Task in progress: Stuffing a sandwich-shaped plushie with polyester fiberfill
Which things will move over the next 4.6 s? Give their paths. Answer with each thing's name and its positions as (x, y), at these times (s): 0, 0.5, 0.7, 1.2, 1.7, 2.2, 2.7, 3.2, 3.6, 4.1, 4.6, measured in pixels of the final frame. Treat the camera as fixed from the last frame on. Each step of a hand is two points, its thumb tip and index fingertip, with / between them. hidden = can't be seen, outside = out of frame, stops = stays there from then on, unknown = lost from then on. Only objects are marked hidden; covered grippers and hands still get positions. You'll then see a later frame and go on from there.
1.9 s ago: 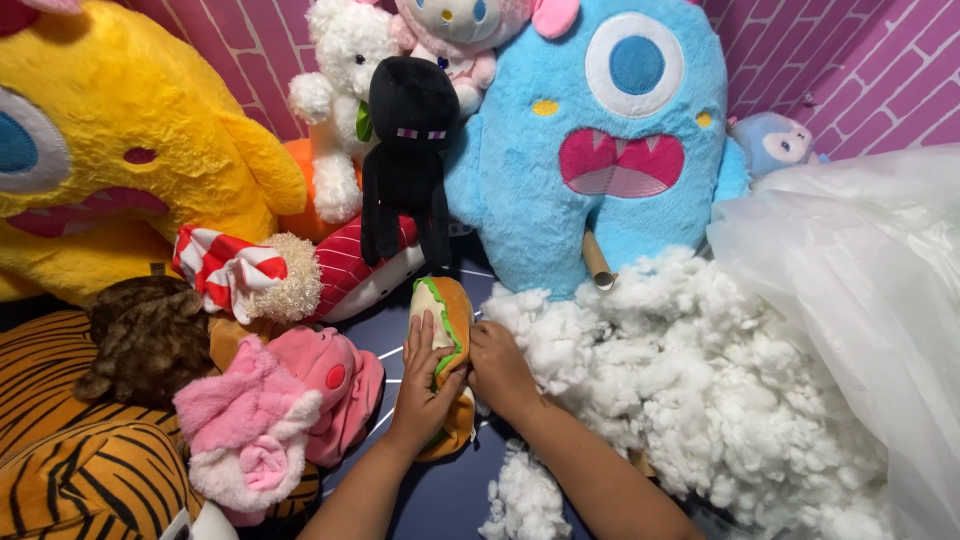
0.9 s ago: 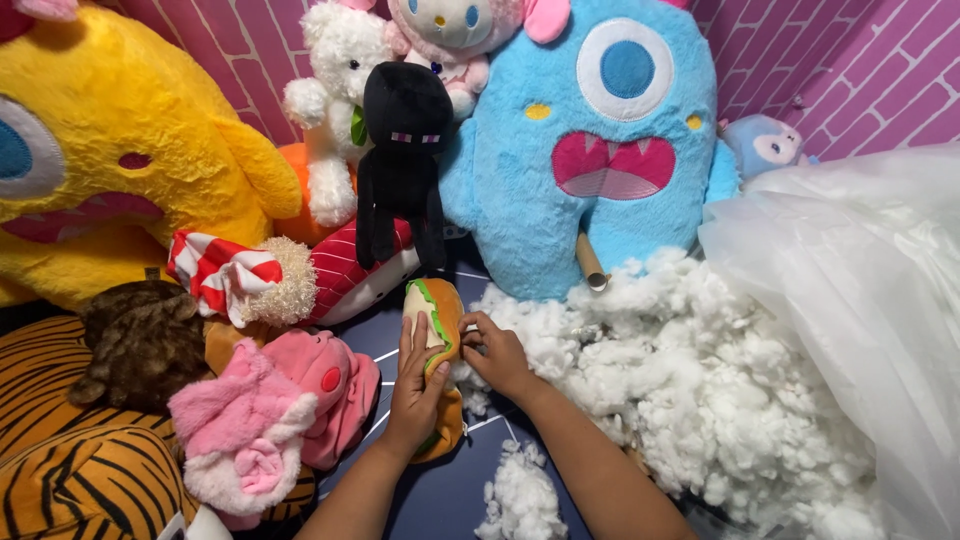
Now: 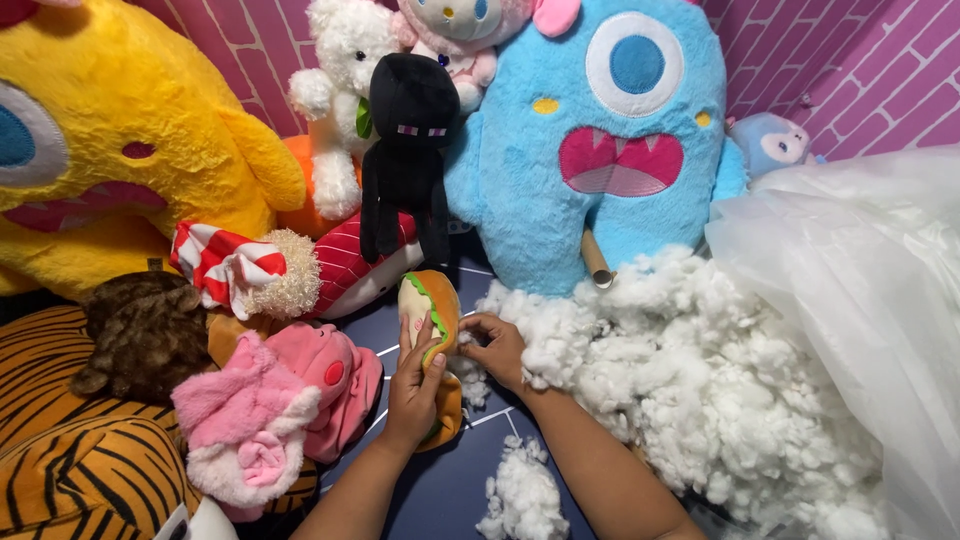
sandwich-shaped plushie: (432, 357) (441, 353) (427, 353) (445, 355) (412, 370) (428, 367) (455, 378) (444, 381) (459, 390) (447, 386) (464, 395)
left hand: (440, 359)/(451, 340) (469, 372)/(477, 350) (432, 355)/(443, 341) (478, 385)/(486, 359) (453, 368)/(442, 379) (436, 349)/(390, 322) (455, 358)/(448, 325) (444, 347)/(407, 314) (491, 371)/(443, 328) (437, 341)/(424, 319) (442, 350)/(434, 329)
right hand: (451, 344)/(456, 328) (467, 325)/(473, 328) (448, 350)/(445, 320) (479, 325)/(479, 320) (445, 370)/(439, 335) (444, 350)/(452, 301) (461, 338)/(473, 313) (450, 345)/(452, 297) (455, 338)/(461, 314) (449, 350)/(451, 305) (461, 347)/(476, 331)

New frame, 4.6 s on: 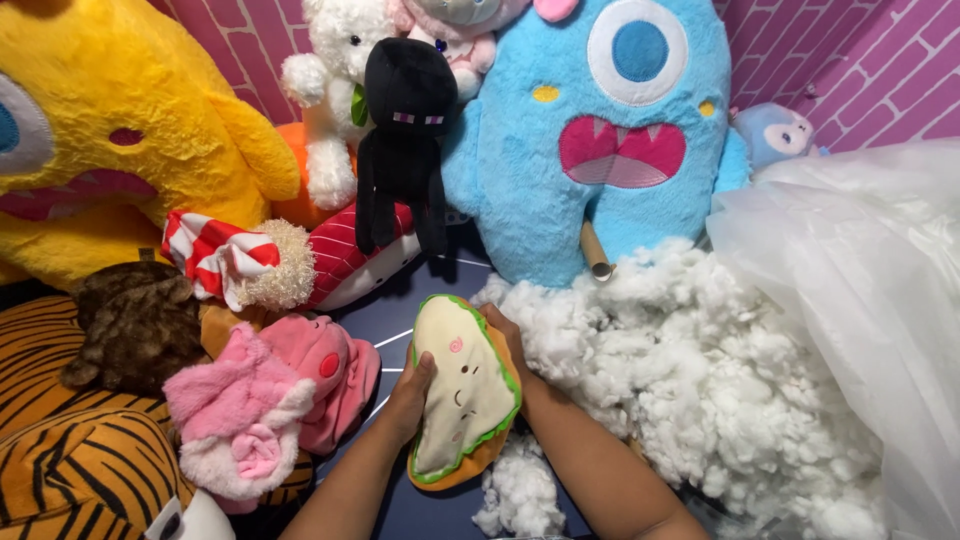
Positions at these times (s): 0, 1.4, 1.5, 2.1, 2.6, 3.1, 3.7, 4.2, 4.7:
sandwich-shaped plushie: (462, 390) (455, 391) (458, 393) (461, 391) (469, 403) (441, 391) (465, 395) (469, 399) (445, 396)
left hand: (441, 345)/(432, 324) (421, 329)/(420, 319) (441, 340)/(421, 323) (456, 362)/(420, 317) (459, 350)/(432, 321) (418, 328)/(404, 312) (458, 344)/(434, 321) (469, 360)/(436, 321) (420, 328)/(409, 313)
right hand: (460, 341)/(476, 325) (459, 330)/(460, 319) (459, 331)/(463, 325) (462, 335)/(463, 332) (453, 338)/(463, 313) (440, 378)/(434, 303) (455, 331)/(464, 309) (462, 326)/(470, 327) (452, 351)/(458, 333)

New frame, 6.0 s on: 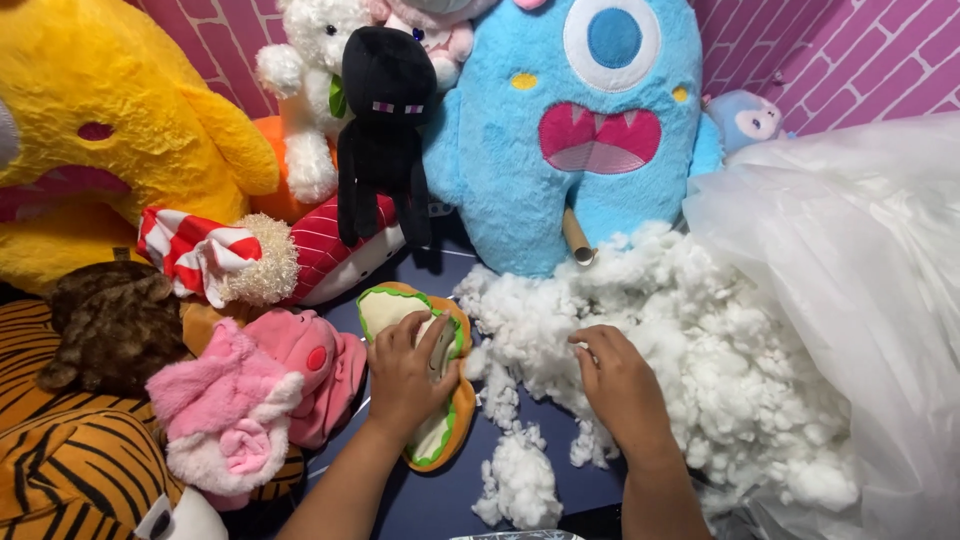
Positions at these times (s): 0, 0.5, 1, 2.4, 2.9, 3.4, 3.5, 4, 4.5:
sandwich-shaped plushie: (420, 368) (412, 349) (406, 345) (402, 330) (401, 329) (407, 331) (408, 332) (408, 334) (413, 339)
handful of white fiberfill: (492, 364) (478, 363) (458, 342) (438, 347) (459, 328) (439, 366) (450, 358) (438, 352) (430, 358)
left hand: (453, 361)/(446, 318) (444, 350)/(435, 348) (423, 330)/(413, 329) (409, 329)/(397, 311) (396, 338)/(399, 325) (427, 333)/(422, 322) (421, 332)/(417, 328) (420, 352)/(415, 345) (422, 343)/(403, 363)
right hand: (580, 352)/(572, 342) (497, 405)/(474, 356) (460, 359)/(447, 319) (437, 350)/(434, 315) (473, 313)/(466, 295) (428, 348)/(421, 340) (447, 326)/(437, 318) (441, 339)/(427, 330) (428, 361)/(423, 343)

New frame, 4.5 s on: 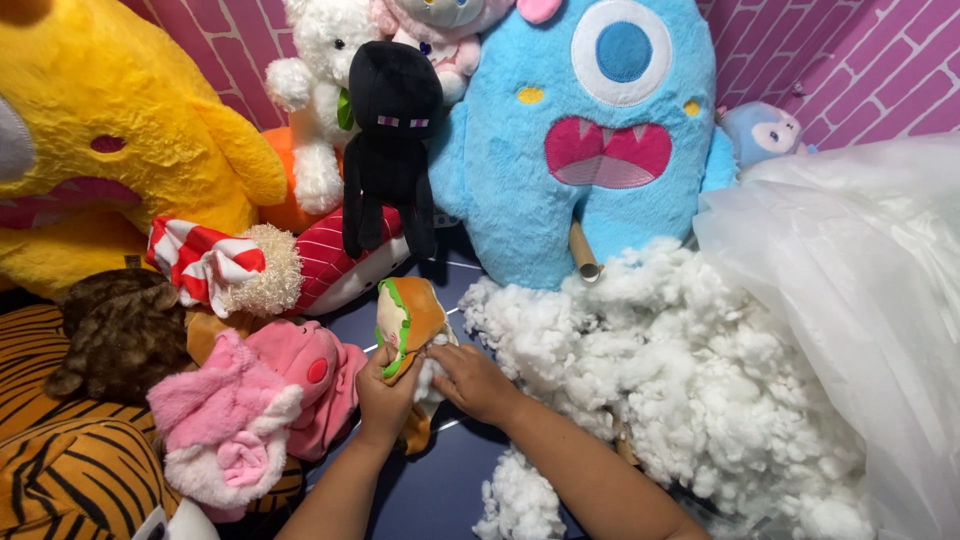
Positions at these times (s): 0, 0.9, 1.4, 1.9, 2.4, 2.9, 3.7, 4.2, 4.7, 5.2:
sandwich-shaped plushie: (414, 351) (418, 360) (430, 364) (428, 369) (424, 371) (414, 362) (430, 368) (418, 363) (423, 365) (428, 365)
left hand: (422, 356)/(403, 375) (419, 353)/(405, 378) (414, 336)/(384, 318) (398, 329)/(414, 322) (395, 319)/(424, 324) (381, 316)/(409, 315) (410, 333)/(412, 318) (396, 326)/(395, 308) stops
right hand: (428, 374)/(424, 356) (443, 373)/(426, 345) (444, 364)/(443, 363) (482, 344)/(490, 331) (489, 350)/(455, 354) (485, 330)/(474, 321) (447, 356)/(437, 348) (451, 357)/(427, 358) (483, 318)/(480, 290) (490, 314)/(491, 297)

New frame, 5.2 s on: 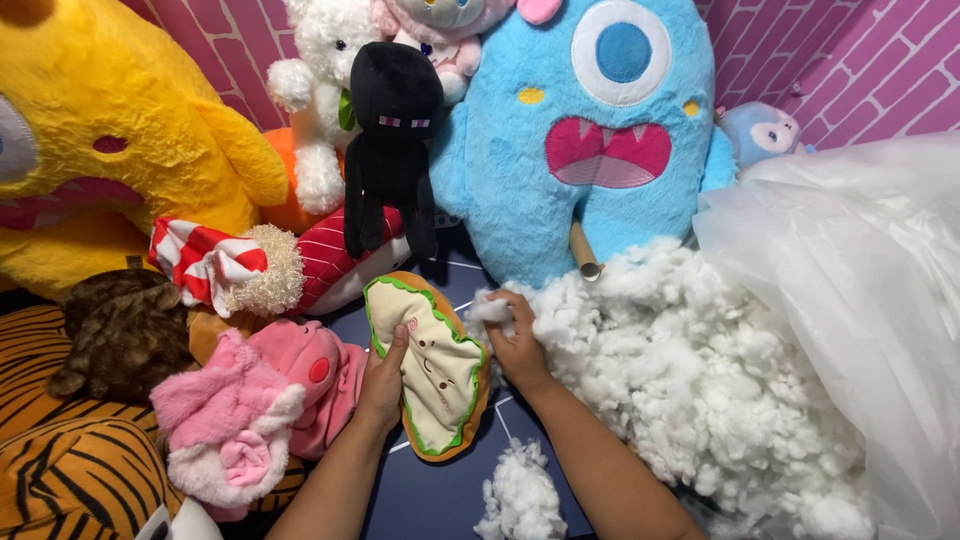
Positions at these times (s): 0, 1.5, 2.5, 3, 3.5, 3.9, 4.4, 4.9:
left hand: (403, 326)/(394, 311) (435, 342)/(416, 318) (437, 346)/(417, 322) (432, 340)/(410, 317) (444, 349)/(422, 318) (430, 341)/(414, 319) (421, 337)/(407, 318) (436, 345)/(417, 320)
right hand: (490, 314)/(491, 297) (453, 346)/(462, 369) (433, 368)/(441, 362) (507, 331)/(494, 304) (482, 320)/(501, 320) (431, 366)/(430, 339) (442, 352)/(459, 328) (436, 366)/(477, 394)

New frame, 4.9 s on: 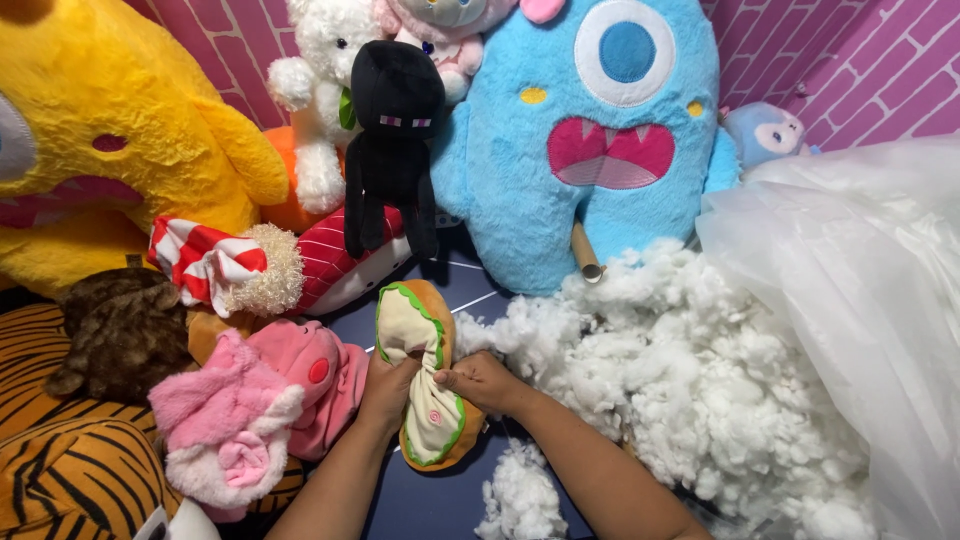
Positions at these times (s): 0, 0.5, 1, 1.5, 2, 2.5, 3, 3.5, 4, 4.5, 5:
left hand: (438, 346)/(418, 321) (433, 339)/(414, 317) (428, 334)/(414, 317) (421, 330)/(403, 312) (434, 343)/(414, 319) (426, 336)/(408, 312) (441, 343)/(415, 313) (437, 346)/(412, 317) (432, 337)/(406, 313) (421, 332)/(401, 312) (428, 339)/(410, 315)
right hand: (437, 367)/(479, 396) (480, 325)/(484, 292) (444, 373)/(438, 347) (442, 354)/(452, 323) (442, 360)/(454, 377) (506, 326)/(492, 308) (471, 333)/(466, 295) (432, 389)/(462, 386) (433, 373)/(449, 350) (489, 313)/(480, 298) (465, 374)/(442, 353)

